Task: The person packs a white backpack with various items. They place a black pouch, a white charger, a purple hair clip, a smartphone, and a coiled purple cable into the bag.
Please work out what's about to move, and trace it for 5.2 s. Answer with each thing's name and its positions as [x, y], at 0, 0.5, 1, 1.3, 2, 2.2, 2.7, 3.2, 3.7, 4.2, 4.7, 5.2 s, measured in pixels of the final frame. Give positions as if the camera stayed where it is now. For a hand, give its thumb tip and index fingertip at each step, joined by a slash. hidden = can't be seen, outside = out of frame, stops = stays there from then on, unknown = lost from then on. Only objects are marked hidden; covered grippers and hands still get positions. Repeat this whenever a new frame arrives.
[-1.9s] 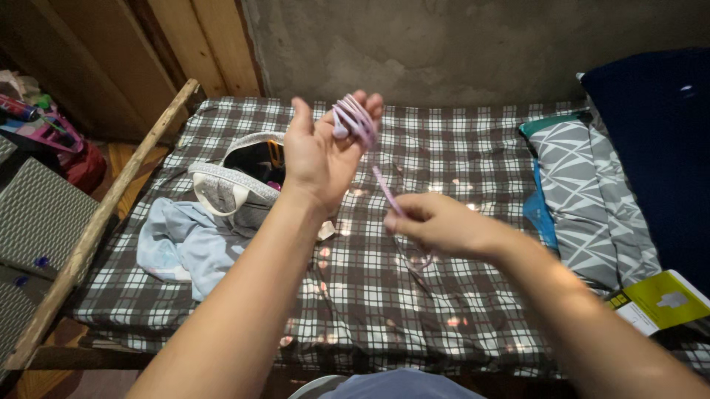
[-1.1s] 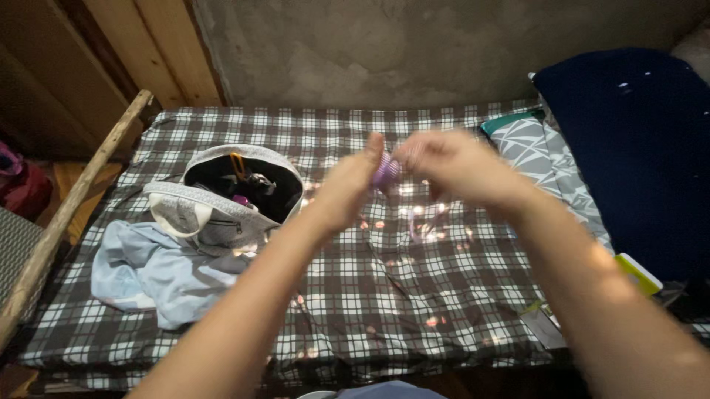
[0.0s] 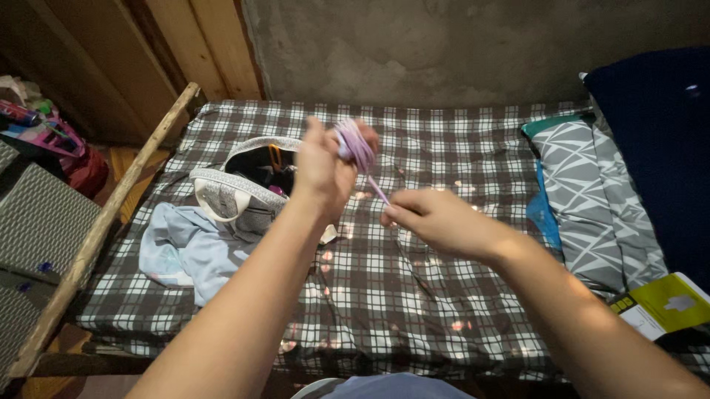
purple cable: [355, 144] [401, 186] [404, 186] [393, 182] [407, 189] [403, 191] [397, 166] [378, 186] [311, 172] [282, 159] [280, 152] [288, 151]
left hand: [302, 115]/[363, 121] [395, 126]/[411, 163] [398, 122]/[392, 177] [382, 118]/[379, 161] [377, 144]/[379, 161] [379, 143]/[382, 156] [399, 165]/[397, 166] [354, 179]/[404, 204] [308, 165]/[310, 151] [276, 150]/[286, 141] [280, 153]/[286, 136] [270, 127]/[289, 133]
right hand: [387, 211]/[391, 230] [401, 138]/[408, 148] [405, 161]/[395, 163] [408, 148]/[398, 172] [414, 167]/[399, 185] [406, 180]/[406, 191] [403, 164]/[398, 168] [377, 170]/[373, 190] [318, 163]/[317, 172] [288, 152]/[290, 148] [284, 140]/[279, 137] [285, 138]/[282, 141]

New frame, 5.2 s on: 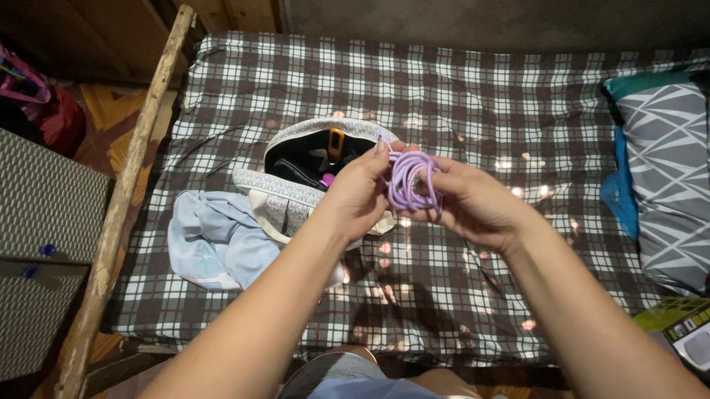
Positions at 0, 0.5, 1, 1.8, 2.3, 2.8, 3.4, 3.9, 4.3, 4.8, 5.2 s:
purple cable: [413, 181] [422, 183] [427, 180] [407, 190] [385, 186] [393, 180] [366, 170] [395, 159] [365, 148] [348, 154] [359, 158]
white patterned backpack: [312, 180] [312, 180] [312, 180] [312, 180] [312, 180] [312, 180] [312, 180] [312, 180] [323, 178] stops
left hand: [381, 140]/[407, 147] [411, 149]/[409, 153] [427, 177]/[423, 163] [401, 187]/[394, 179] [385, 175]/[369, 155] [396, 189]/[392, 168] [364, 171]/[367, 159] [352, 178]/[347, 147] [350, 176]/[356, 165] [352, 216]/[329, 201] [339, 144]/[332, 116]
right hand: [419, 169]/[401, 163] [428, 180]/[426, 175] [423, 178]/[408, 158] [409, 177]/[394, 168] [395, 179]/[381, 176] [398, 185]/[395, 176] [365, 173]/[358, 165] [399, 161]/[395, 152] [379, 156]/[370, 140] [363, 168]/[353, 151] [367, 163]/[363, 149]

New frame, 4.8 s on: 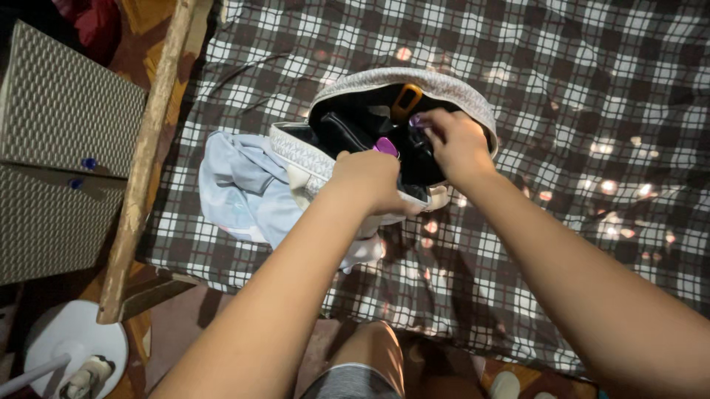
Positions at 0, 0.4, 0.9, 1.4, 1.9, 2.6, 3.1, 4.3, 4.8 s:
white patterned backpack: [379, 144] [384, 144] [386, 152] [391, 146] [394, 147] [394, 147] [394, 147] [394, 147] hidden
left hand: [414, 215]/[388, 186] [414, 115]/[414, 73] [388, 89]/[395, 78] [401, 161]/[403, 148] [279, 332]/[278, 315] outside outside outside outside
right hand: [435, 144]/[426, 119] [441, 137]/[439, 117] [434, 156]/[429, 138] [438, 197]/[423, 184] [333, 336]/[309, 322] [24, 203]/[1, 190] outside outside outside

